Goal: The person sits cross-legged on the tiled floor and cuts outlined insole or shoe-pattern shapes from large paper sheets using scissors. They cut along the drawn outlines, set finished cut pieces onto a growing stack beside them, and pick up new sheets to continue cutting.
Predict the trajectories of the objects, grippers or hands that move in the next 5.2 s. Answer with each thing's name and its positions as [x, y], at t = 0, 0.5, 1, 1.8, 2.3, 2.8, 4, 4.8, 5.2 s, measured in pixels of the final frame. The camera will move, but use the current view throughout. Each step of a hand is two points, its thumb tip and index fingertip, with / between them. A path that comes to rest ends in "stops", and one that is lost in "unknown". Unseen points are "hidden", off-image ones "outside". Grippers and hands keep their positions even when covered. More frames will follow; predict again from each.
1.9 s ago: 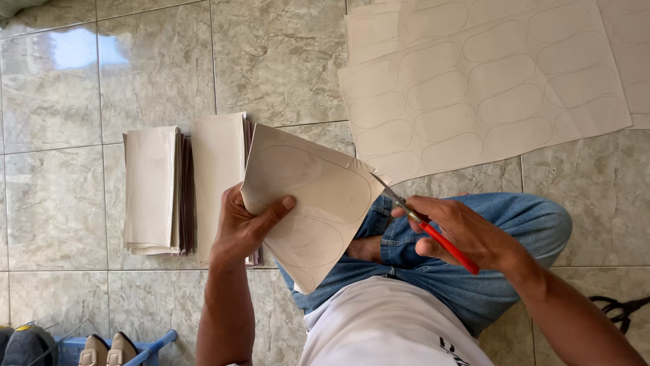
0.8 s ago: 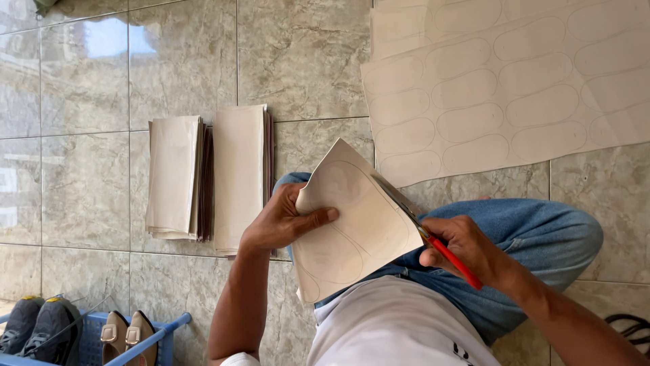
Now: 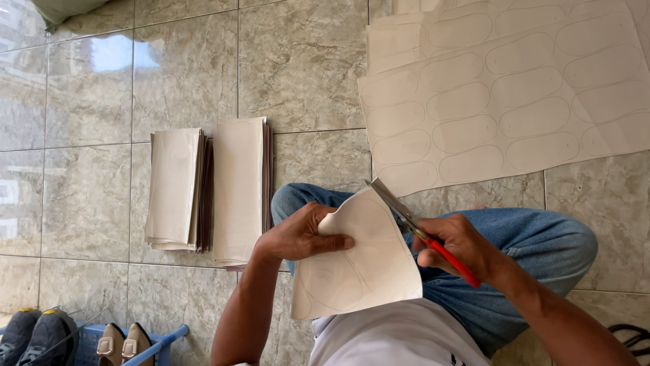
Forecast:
red and yellow scissors: [421, 234] [490, 182] [459, 154] [456, 135] [482, 165] [487, 173] [508, 167] [460, 186] [459, 186]
beige rectangular pattern piece: [357, 254] [402, 226] [398, 218] [257, 169] [259, 179] [216, 157] [170, 184] stops
thin white offcut strip: [391, 197] [368, 171] [368, 171] [368, 171] [368, 171] [368, 171] [368, 171] [368, 171] [377, 176]
left hand: [353, 246]/[356, 238] [340, 265]/[343, 251] [372, 224]/[340, 196] [251, 204]/[254, 212] [262, 230]/[257, 228] [214, 197]/[212, 189] [268, 200]/[250, 192] [332, 172]/[330, 163] [360, 184]/[358, 179]
right hand: [419, 262]/[421, 247] [470, 203]/[475, 192] [466, 190]/[452, 174] [446, 148]/[451, 150] [468, 176]/[472, 180] [470, 183]/[478, 184] [488, 177]/[494, 177] [443, 186]/[442, 188] [440, 187]/[438, 189]

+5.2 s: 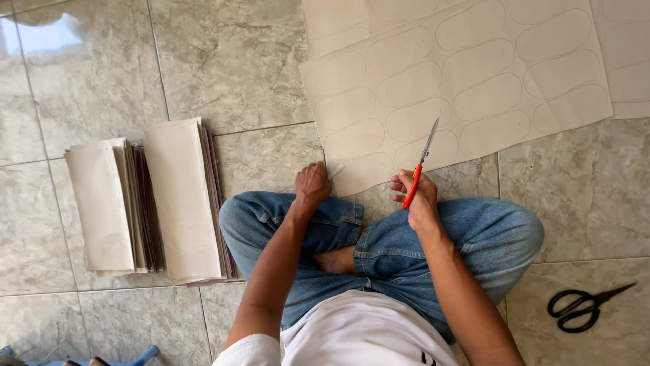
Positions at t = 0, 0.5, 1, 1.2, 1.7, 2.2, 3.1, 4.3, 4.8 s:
red and yellow scissors: [419, 167] [430, 165] [431, 160] [431, 162] [395, 205] [373, 203] [364, 199] [358, 172] [353, 158]
thin white offcut strip: [334, 171] [273, 143] stops
large beige sheet with insole outlines: [455, 86] [453, 91] [424, 89] [423, 88] [424, 88] [420, 94] [422, 106] stops
left hand: [322, 171]/[319, 166] [347, 162]/[326, 155] [311, 154]/[296, 144] [341, 172]/[306, 157] [366, 160]/[350, 142] [356, 170]/[348, 155] [350, 182]/[343, 169] [347, 194]/[337, 178] [345, 197]/[335, 180]
right hand: [401, 170]/[399, 171] [411, 164]/[415, 167] [399, 158]/[401, 157] [402, 158]/[402, 160] [394, 203]/[382, 224] [374, 199]/[365, 224] [361, 194]/[357, 223] [350, 165]/[352, 194] [344, 151]/[351, 176]

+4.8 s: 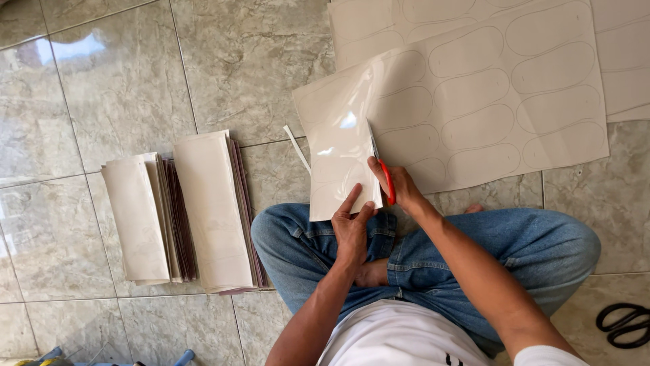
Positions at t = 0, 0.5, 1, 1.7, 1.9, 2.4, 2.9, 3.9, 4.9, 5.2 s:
red and yellow scissors: [380, 163] [383, 151] [382, 139] [378, 119] [378, 111] [421, 155] [435, 141] [434, 145] [435, 146] [417, 152]
large beige sheet with insole outlines: [455, 110] [456, 108] [451, 114] [452, 110] [475, 101] [475, 101] [475, 101] [475, 101] [470, 95] [420, 89]
beige rectangular pattern piece: hidden hidden hidden [345, 155] [348, 158] [346, 180] [239, 155] [240, 185] [213, 210] [213, 210]
left hand: [372, 203]/[361, 185] [378, 207]/[366, 188] [380, 209]/[369, 191] [382, 216]/[370, 196] [382, 222]/[371, 202] [356, 225]/[344, 201] [234, 192]/[217, 180] [257, 241]/[246, 231] [381, 158]/[374, 158] [335, 153]/[316, 149]
right hand: [370, 156]/[378, 181] [371, 147]/[386, 174] [369, 135]/[390, 164] [367, 115]/[387, 142] [367, 105]/[386, 134] [405, 162]/[415, 171] [428, 156]/[438, 136] [429, 159]/[440, 138] [419, 148]/[442, 137] [397, 155]/[409, 148]

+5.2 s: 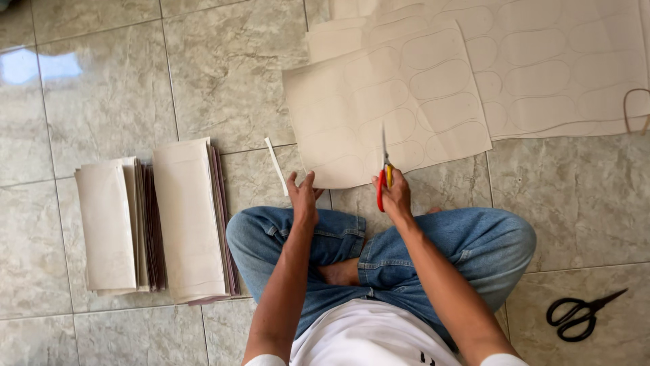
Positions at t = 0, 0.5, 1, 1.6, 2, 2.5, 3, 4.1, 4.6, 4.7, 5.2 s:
red and yellow scissors: [386, 167] [383, 225] [368, 213] [364, 208] [362, 201] [360, 193] [355, 179] [346, 157] [340, 145] [339, 140] [342, 125]
large beige sheet with insole outlines: [386, 107] [383, 105] [377, 113] [378, 123] [378, 124] [377, 124] [373, 126] [374, 123] [373, 125] [374, 123] [401, 112]
left hand: [311, 168]/[293, 165] [354, 171]/[345, 163] [351, 184]/[342, 170] [347, 192]/[340, 179] [347, 198]/[339, 184] [347, 203]/[339, 189] [345, 207]/[338, 192] [341, 220]/[335, 203] [341, 223]/[335, 207] [341, 224]/[335, 208] [337, 235]/[326, 211]
right hand: [368, 169]/[379, 164] [387, 220]/[374, 248] [367, 206]/[359, 233] [360, 203]/[359, 233] [356, 195]/[356, 224] [353, 189]/[351, 216] [347, 174]/[356, 204] [337, 155]/[351, 182] [331, 143]/[352, 170] [329, 135]/[349, 163] [333, 126]/[347, 151]

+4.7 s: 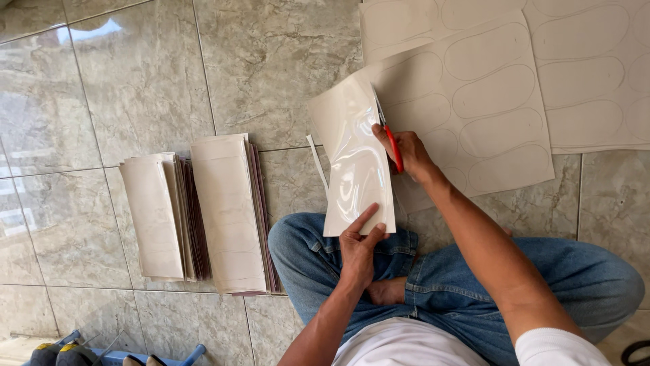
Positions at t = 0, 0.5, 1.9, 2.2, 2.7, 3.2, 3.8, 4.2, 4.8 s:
red and yellow scissors: [387, 130] [391, 111] [470, 149] [470, 147] [474, 149] [479, 152] [479, 167] [478, 163] [483, 143]
large beige sheet with insole outlines: [435, 120] [466, 110] stops
beige rectangular pattern piece: [353, 156] [355, 165] [256, 184] [259, 182] [262, 182] [263, 186] [277, 187] [279, 205] [149, 166]
left hand: [384, 225]/[378, 205] [379, 238]/[368, 210] [266, 236]/[249, 223] [271, 240]/[255, 229] [273, 239]/[257, 234] [273, 216]/[260, 207] [257, 158]/[255, 134] [257, 159]/[261, 147] [111, 226]/[106, 216]
right hand: [376, 125]/[397, 156] [381, 113]/[395, 141] [465, 165]/[478, 143] [467, 164]/[477, 143] [474, 167]/[486, 145] [478, 170]/[490, 147] [476, 182]/[490, 159] [475, 177]/[489, 154] [475, 158]/[495, 133]

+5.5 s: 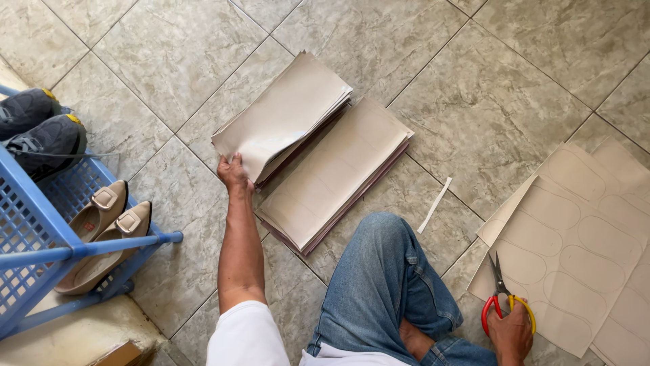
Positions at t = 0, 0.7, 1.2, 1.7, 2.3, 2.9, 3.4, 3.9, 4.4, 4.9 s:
red and yellow scissors: [502, 291] [507, 289] [485, 277] [451, 298] [431, 289] [431, 293] [433, 286] [441, 280] [455, 270] [459, 259]
large beige sheet with insole outlines: [556, 262] [556, 262] [531, 243] [528, 226] [517, 221] [505, 233] [503, 237] [501, 240] [506, 247] [510, 249]
left hand: [237, 144]/[231, 136] [322, 163]/[317, 144] [434, 238]/[436, 223] [437, 266]/[446, 240] [442, 245]/[442, 229] [437, 259]/[437, 240] [430, 261]/[431, 244] [427, 268]/[428, 251] [426, 278]/[428, 258] [426, 284]/[424, 252]
right hand: [490, 301]/[511, 293] [494, 282]/[516, 287] [476, 271]/[494, 275] [459, 298]/[425, 297] [442, 288]/[405, 292] [434, 289]/[404, 301] [436, 282]/[406, 295] [445, 275]/[415, 285] [455, 263]/[429, 281] [459, 253]/[436, 276]

